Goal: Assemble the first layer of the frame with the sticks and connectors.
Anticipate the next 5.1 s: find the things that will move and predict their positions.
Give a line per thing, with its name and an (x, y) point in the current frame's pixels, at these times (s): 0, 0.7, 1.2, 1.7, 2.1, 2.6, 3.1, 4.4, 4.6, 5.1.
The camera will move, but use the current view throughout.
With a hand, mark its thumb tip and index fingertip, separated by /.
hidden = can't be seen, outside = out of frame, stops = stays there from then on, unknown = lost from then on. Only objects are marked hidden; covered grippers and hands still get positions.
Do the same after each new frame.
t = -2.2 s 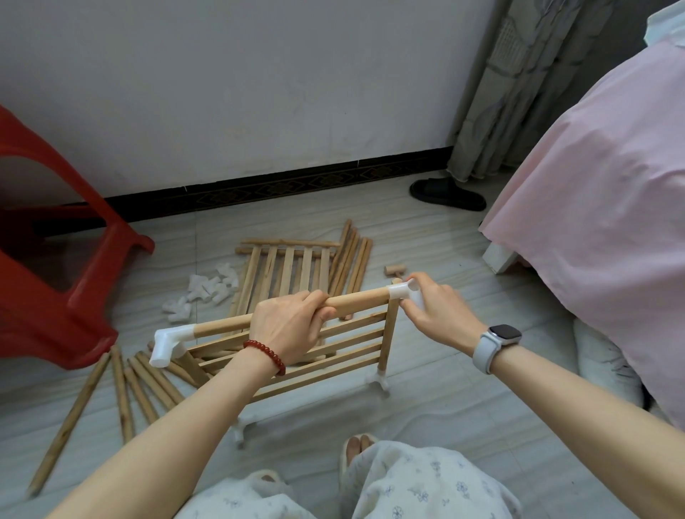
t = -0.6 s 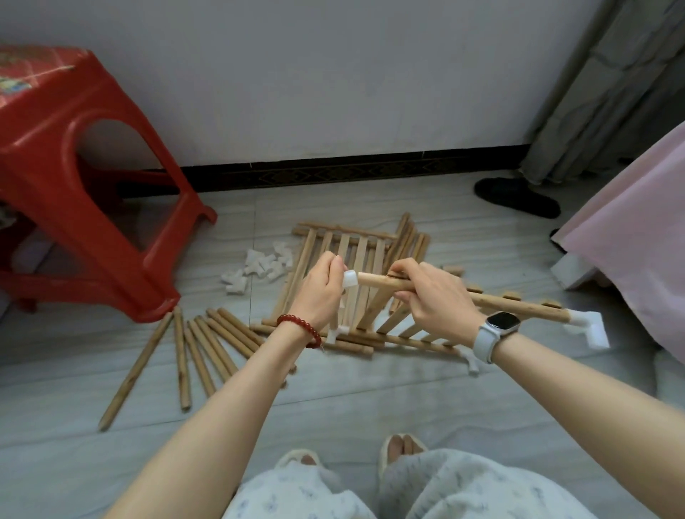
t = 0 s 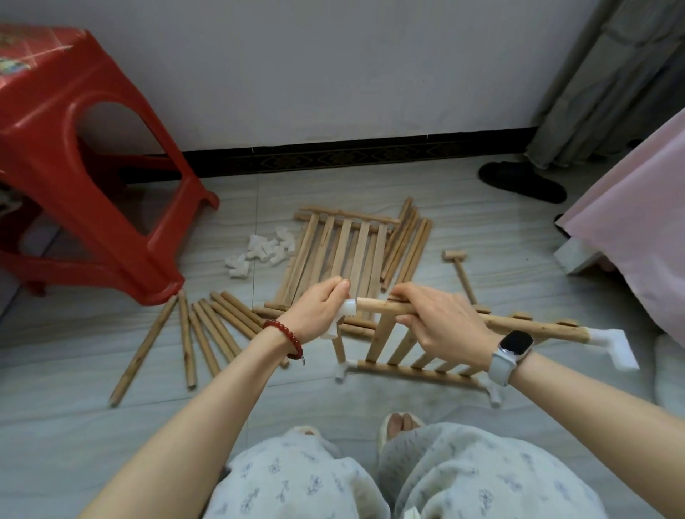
slatted wooden shelf panel with white corner connectors: (439, 345) (446, 360) (449, 361) (449, 362) (451, 360) (456, 354) (456, 348) (458, 350) (458, 350) (454, 355)
left hand: (349, 278)/(347, 302) (361, 262)/(356, 288) (343, 258)/(350, 289) (345, 257)/(351, 281) (350, 257)/(357, 284) (369, 296)/(358, 276) (380, 325)/(370, 294) (376, 290)/(369, 278) (365, 283)/(363, 271) (365, 279)/(367, 265)
right hand: (389, 309)/(385, 290) (386, 300)/(387, 287) (386, 300)/(384, 288) (390, 301)/(386, 289) (393, 303)/(390, 295) (390, 293)/(390, 285) (395, 281)/(394, 274) (403, 270)/(403, 285) (405, 267)/(405, 283) (398, 288)/(394, 289)

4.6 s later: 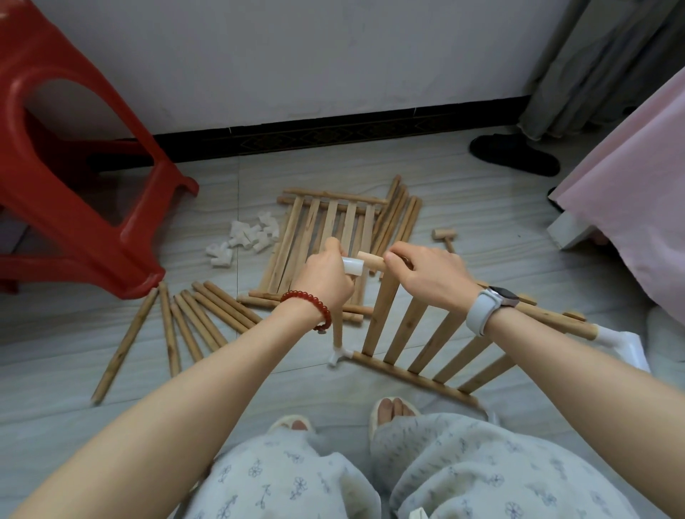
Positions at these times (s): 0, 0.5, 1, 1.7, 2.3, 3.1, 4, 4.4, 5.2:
slatted wooden shelf panel with white corner connectors: (443, 334) (440, 340) (449, 348) (462, 360) (469, 362) (486, 370) (430, 306) (380, 314) (352, 313)
left hand: (345, 267)/(342, 254) (345, 263)/(347, 248) (347, 281)/(349, 268) (369, 255)/(365, 286) (371, 257)/(364, 278) (407, 267)/(396, 299) (370, 195)/(367, 188) (332, 197)/(326, 201) (299, 230)/(301, 220)
right hand: (386, 249)/(387, 266) (378, 272)/(376, 272) (391, 279)/(385, 282) (389, 305)/(395, 300) (395, 299)/(404, 306) (410, 305)/(414, 304) (389, 215)/(387, 218) (338, 222)/(337, 206) (313, 225)/(315, 226)

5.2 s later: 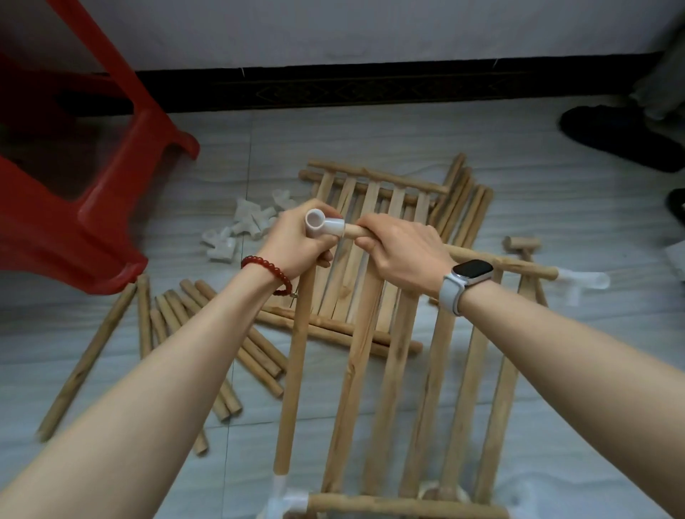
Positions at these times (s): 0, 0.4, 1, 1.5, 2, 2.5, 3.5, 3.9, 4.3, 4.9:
slatted wooden shelf panel with white corner connectors: (409, 380) (414, 370) (411, 372) (487, 353) (561, 462) (584, 496) (595, 494) (600, 502) (593, 499) (596, 507)
left hand: (334, 234)/(338, 219) (344, 221)/(343, 214) (333, 232)/(333, 222) (374, 205)/(376, 232) (398, 353)/(343, 341) (342, 393)/(372, 351) (372, 391)/(389, 291) (386, 328)/(371, 374) (392, 380)/(400, 342) (409, 376)/(406, 332)
right hand: (357, 230)/(358, 231) (369, 226)/(368, 228) (357, 228)/(358, 228) (400, 241)/(401, 224) (419, 354)/(437, 336) (438, 371)/(457, 376) (449, 360)/(450, 366) (457, 368)/(466, 380) (461, 366)/(458, 369) (459, 374)/(460, 379)

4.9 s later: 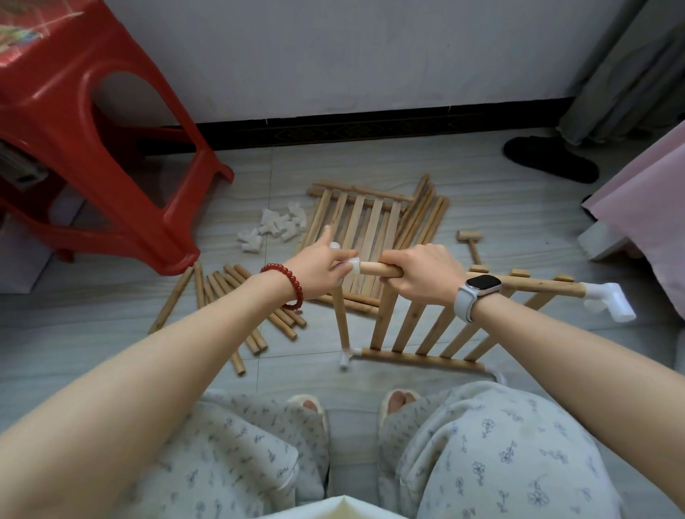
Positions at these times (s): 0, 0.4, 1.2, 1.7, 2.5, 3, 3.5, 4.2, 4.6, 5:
slatted wooden shelf panel with white corner connectors: (439, 321) (441, 318) (442, 317) (449, 319) (449, 325) (453, 330) (459, 335) (459, 335) (462, 338) (465, 331)
left hand: (352, 261)/(357, 253) (343, 251)/(336, 249) (353, 266)/(347, 273) (356, 268)/(345, 259) (344, 272)/(350, 267) (361, 291)/(355, 291) (341, 247)/(349, 280) (346, 246)/(353, 285) (369, 256)/(363, 299) (375, 242)/(372, 276)
right hand: (380, 269)/(382, 273) (382, 263)/(384, 268) (384, 262)/(385, 266) (391, 254)/(391, 258) (393, 269)/(390, 274) (386, 283)/(383, 281) (384, 288)/(401, 296) (389, 297)/(397, 304) (392, 305)/(398, 309) (388, 289)/(389, 280)

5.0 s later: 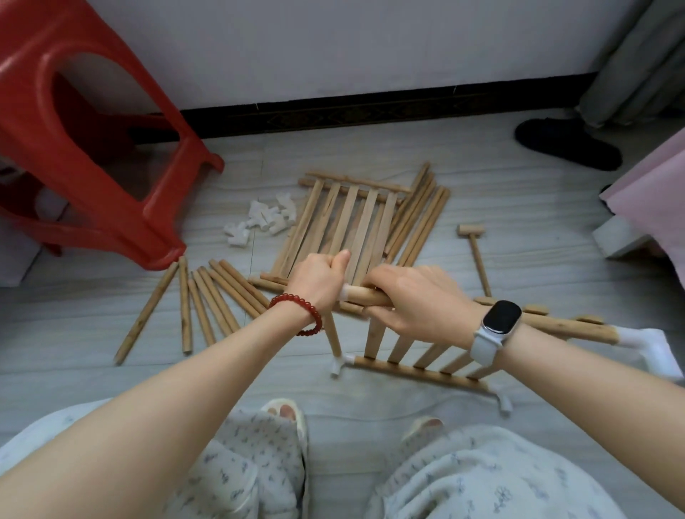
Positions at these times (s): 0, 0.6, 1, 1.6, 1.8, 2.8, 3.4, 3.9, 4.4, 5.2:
slatted wooden shelf panel with white corner connectors: (444, 348) (438, 335) (435, 327) (419, 321) (371, 320) (354, 300) (350, 288) (390, 267) (397, 321) (401, 337)
round wooden stick: (429, 227) (429, 227) (429, 227) (429, 227) (429, 227) (428, 235) (477, 206) (466, 229) (418, 258) (491, 284)
left hand: (348, 242)/(343, 281) (356, 229)/(353, 258) (366, 218)/(362, 245) (328, 214)/(328, 230) (302, 206)/(304, 226) (401, 240)/(403, 229) (390, 226)/(396, 225) (359, 183)/(368, 171) (318, 270)/(321, 244) (314, 246)/(327, 229)
right hand: (357, 297)/(361, 287) (375, 283)/(387, 276) (374, 274)/(388, 269) (390, 250)/(397, 239) (343, 236)/(349, 228) (426, 224)/(424, 230) (462, 200)/(463, 200) (436, 206)/(440, 219) (400, 260)/(400, 262) (433, 272)/(428, 254)

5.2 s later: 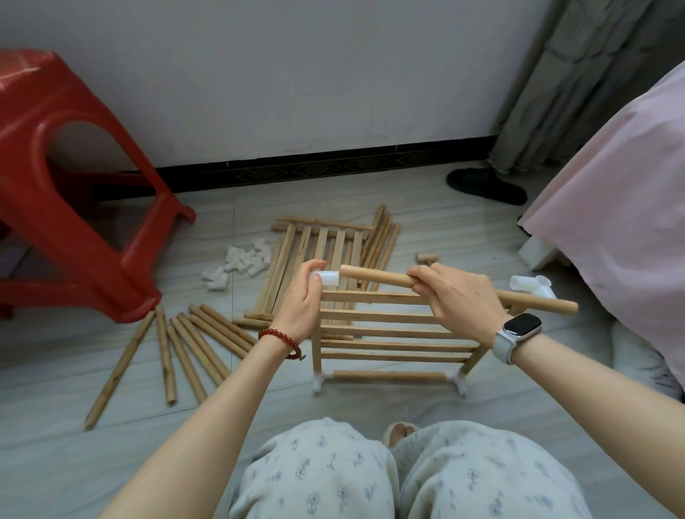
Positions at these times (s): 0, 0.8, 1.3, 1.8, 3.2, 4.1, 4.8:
slatted wooden shelf panel with white corner connectors: (396, 337) (394, 339) (386, 328) (395, 329) (368, 336) (357, 334) (356, 336)
round wooden stick: (455, 289) (435, 292) (420, 286) (394, 290) (359, 280) (350, 285) (357, 302)
left hand: (318, 269)/(324, 256) (309, 287)/(318, 290) (306, 254)/(325, 282) (377, 280)/(361, 291) (382, 273)/(379, 265) (404, 278)/(385, 268) (398, 280)/(399, 274)
right hand: (414, 280)/(407, 268) (390, 299)/(392, 287) (372, 289)/(375, 285) (479, 246)/(471, 243) (446, 275)/(450, 260) (439, 279)/(448, 268) (465, 278)/(460, 260)

